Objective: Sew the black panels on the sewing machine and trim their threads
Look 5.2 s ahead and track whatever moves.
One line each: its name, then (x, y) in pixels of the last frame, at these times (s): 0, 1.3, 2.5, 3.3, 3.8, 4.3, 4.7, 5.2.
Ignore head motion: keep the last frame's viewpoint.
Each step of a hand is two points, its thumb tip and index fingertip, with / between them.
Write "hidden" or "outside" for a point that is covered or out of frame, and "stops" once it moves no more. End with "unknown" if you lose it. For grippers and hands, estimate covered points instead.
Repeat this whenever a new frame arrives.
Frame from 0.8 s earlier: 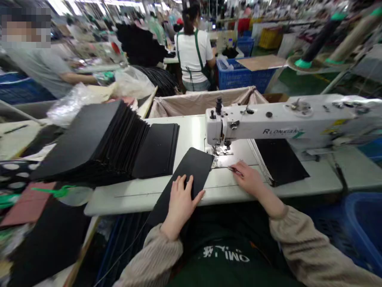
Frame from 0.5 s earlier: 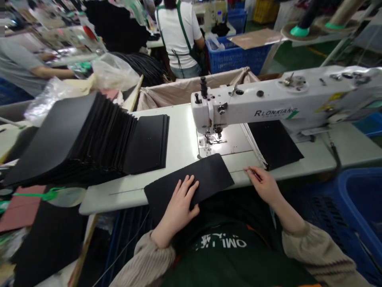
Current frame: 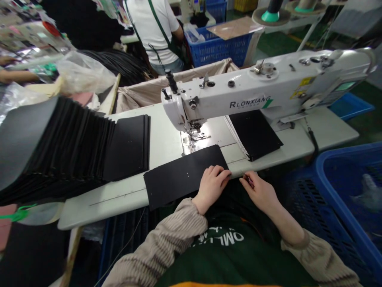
black panel with beige back: (187, 175) (187, 174) (187, 173) (188, 174) (187, 174) (187, 174) (189, 174) (189, 189)
thread snips: (248, 180) (234, 177) (235, 176) (234, 177) (233, 177) (242, 168) (228, 177) (236, 153)
left hand: (229, 178)/(231, 173) (223, 176)/(226, 171) (225, 176)/(228, 173) (228, 173)/(228, 174) (228, 173)/(227, 174) (205, 194)/(196, 201) (162, 204)/(168, 190) (126, 186)/(132, 177)
right hand: (243, 180)/(244, 180) (234, 180)/(237, 182) (234, 180)/(236, 181) (236, 180)/(238, 183) (233, 180)/(237, 183) (241, 173)/(242, 172) (225, 179)/(220, 167) (224, 160)/(226, 158)

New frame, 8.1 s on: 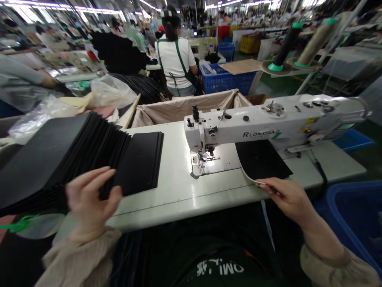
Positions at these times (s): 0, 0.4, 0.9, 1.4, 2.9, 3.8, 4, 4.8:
black panel with beige back: (261, 158) (201, 215) (185, 210) (195, 201) (193, 193) (191, 174) (190, 168) (186, 153)
thread snips: (269, 189) (211, 209) (208, 172) stops
left hand: (137, 186)/(134, 172) (211, 205)/(217, 189) (192, 188)/(196, 177) (202, 183)/(202, 165) (198, 176)/(203, 171) (195, 175)/(202, 170) (195, 174)/(202, 170) (195, 173)/(201, 167)
right hand: (262, 191)/(254, 183) (199, 214)/(195, 209) (211, 174)/(203, 165) stops

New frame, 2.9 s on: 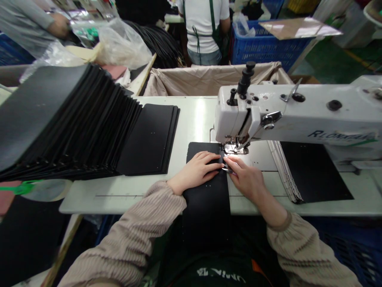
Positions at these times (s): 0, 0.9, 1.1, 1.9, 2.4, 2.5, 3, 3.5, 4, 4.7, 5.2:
black panel with beige back: (207, 190) (207, 165) (207, 159) (205, 139) (205, 127) (204, 125) (205, 121) (205, 119) (204, 120) (191, 200) (207, 198)
thread snips: (227, 169) (227, 168) (227, 167) (227, 168) (228, 169) (228, 169) (230, 171) (230, 170) (230, 168) (272, 193) (280, 218)
left hand: (218, 172)/(224, 166) (214, 169)/(223, 165) (214, 168)/(223, 164) (214, 167)/(222, 161) (214, 164)/(221, 156) (214, 163)/(221, 154) (216, 160)/(220, 148) (213, 160)/(221, 150) (215, 156)/(217, 143) (189, 226)/(198, 214) (254, 214)/(252, 213)
right hand: (232, 171)/(225, 158) (231, 171)/(224, 158) (231, 170)/(225, 158) (232, 171)/(225, 159) (233, 171)/(225, 158) (233, 171)/(226, 158) (234, 171)/(226, 159) (234, 172)/(226, 159) (234, 171)/(227, 160) (265, 192)/(258, 180) (277, 223)/(275, 218)

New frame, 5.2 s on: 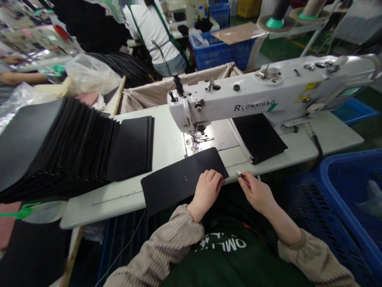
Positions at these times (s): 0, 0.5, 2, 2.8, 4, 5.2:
thread snips: (243, 178) (237, 179) (234, 180) (233, 182) (237, 180) (235, 179)
right hand: (240, 181)/(241, 180) (236, 183)/(239, 185) (235, 184)/(237, 187) (234, 182)/(232, 188) (236, 183)/(238, 184) (233, 182)/(235, 184)

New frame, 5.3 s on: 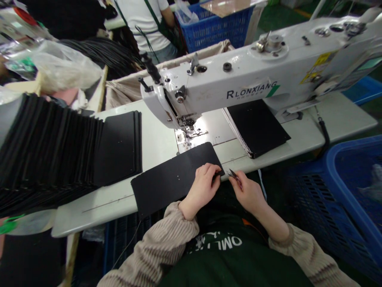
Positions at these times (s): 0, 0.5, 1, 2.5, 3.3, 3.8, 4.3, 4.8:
black panel with beige back: (178, 177) (178, 177) (178, 177) (178, 191) outside outside outside outside
black panel with beige back: (258, 124) (258, 124) (258, 124) (258, 124) (258, 124) (258, 124) (251, 127) (179, 206)
thread snips: (233, 175) (233, 178) (230, 179) (228, 148) (233, 155) (245, 159) (258, 163) (186, 168)
left hand: (219, 177)/(222, 173) (222, 174)/(223, 175) (222, 175)/(222, 177) (90, 198)/(103, 185) unknown
right hand: (232, 179)/(234, 180) (232, 182)/(235, 184) (229, 181)/(232, 184) (215, 157)/(219, 153) (221, 160)/(223, 153) unknown

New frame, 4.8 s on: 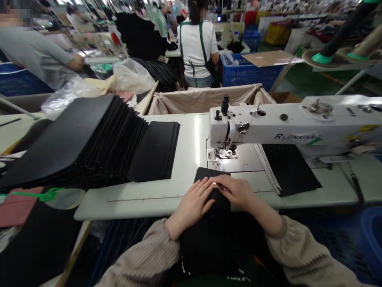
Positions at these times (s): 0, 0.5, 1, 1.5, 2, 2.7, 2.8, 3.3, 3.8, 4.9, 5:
black panel with beige back: (207, 223) (203, 204) (208, 198) (208, 196) (206, 193) (204, 180) (203, 177) (204, 164) (203, 152) (200, 134) (200, 133)
thread snips: (220, 187) (222, 171) stops
left hand: (214, 202)/(218, 184) (210, 182)/(213, 165) (216, 179)/(217, 162) (215, 179)/(217, 162) (215, 177)/(217, 161) (212, 173)/(218, 168) (212, 173)/(218, 168) (212, 173)/(217, 168) (210, 171)/(217, 167) (211, 164)/(215, 155) (211, 165)/(215, 155)
right hand: (218, 191)/(211, 185) (225, 174)/(219, 164) stops

